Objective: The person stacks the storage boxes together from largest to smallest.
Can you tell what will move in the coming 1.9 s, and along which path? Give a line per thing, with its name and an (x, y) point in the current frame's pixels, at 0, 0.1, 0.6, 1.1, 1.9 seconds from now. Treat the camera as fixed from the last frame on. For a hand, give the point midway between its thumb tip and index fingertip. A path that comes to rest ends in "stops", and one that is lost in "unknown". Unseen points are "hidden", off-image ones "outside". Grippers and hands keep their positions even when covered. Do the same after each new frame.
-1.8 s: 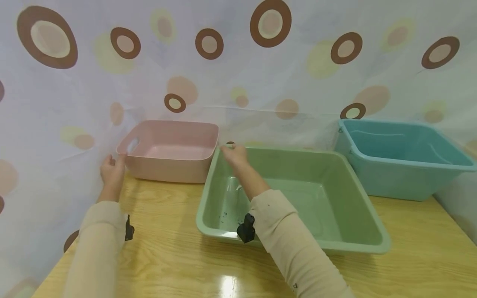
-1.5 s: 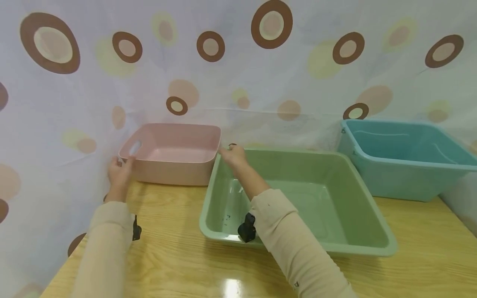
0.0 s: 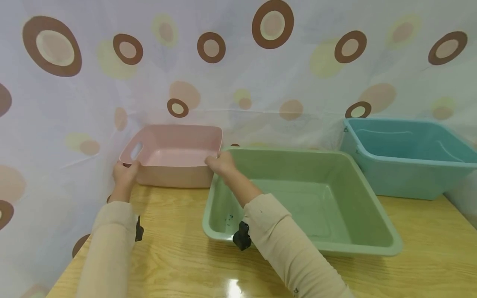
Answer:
pink plastic storage box: (173, 156) (173, 156) (171, 158) (169, 160) (167, 164)
left hand: (143, 161) (143, 162) (140, 163) (140, 168) (132, 166)
right hand: (218, 157) (218, 156) (218, 154) (217, 161) (215, 168)

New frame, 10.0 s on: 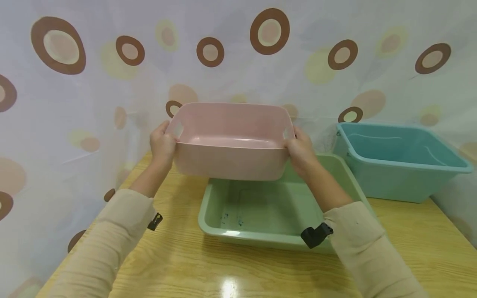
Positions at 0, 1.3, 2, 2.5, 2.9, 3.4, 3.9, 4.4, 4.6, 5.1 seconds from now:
pink plastic storage box: (231, 141) (260, 145) (268, 148) (273, 150) (277, 151) (277, 153) (282, 156) (288, 161) (288, 164) (291, 168)
left hand: (182, 131) (207, 134) (213, 136) (217, 138) (219, 141) (219, 143) (223, 147) (229, 151) (229, 154) (231, 157)
right hand: (288, 136) (321, 140) (329, 144) (337, 146) (341, 148) (343, 150) (346, 153) (353, 159) (354, 160) (357, 166)

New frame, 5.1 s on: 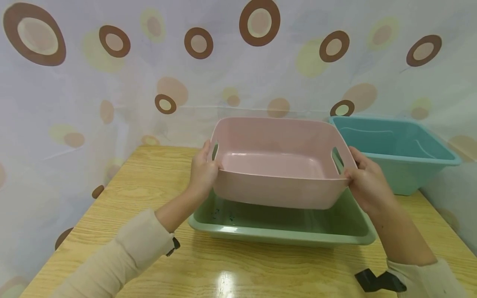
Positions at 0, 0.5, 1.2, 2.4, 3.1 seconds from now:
pink plastic storage box: (281, 162) (281, 168) (279, 174) (280, 185) (280, 187)
left hand: (220, 152) (223, 158) (224, 166) (229, 176) unknown
right hand: (347, 160) (344, 165) (344, 174) (340, 183) (339, 187)

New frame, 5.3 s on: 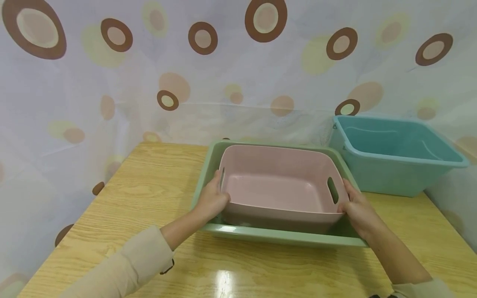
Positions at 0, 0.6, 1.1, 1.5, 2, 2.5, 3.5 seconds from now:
left hand: (228, 181) (228, 182) (228, 181) (227, 178) (228, 175) (230, 172) (243, 168)
right hand: (341, 191) (342, 192) (342, 192) (344, 185) (347, 180) (354, 178) (370, 178)

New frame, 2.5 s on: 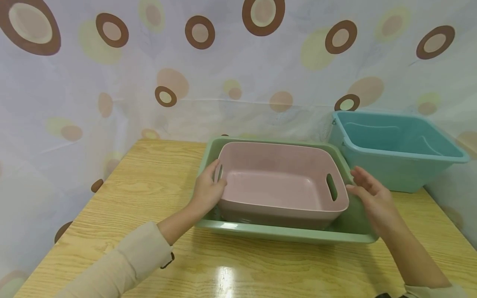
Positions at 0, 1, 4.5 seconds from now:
left hand: (227, 168) (241, 165) (324, 141)
right hand: (353, 174) (369, 174) unknown

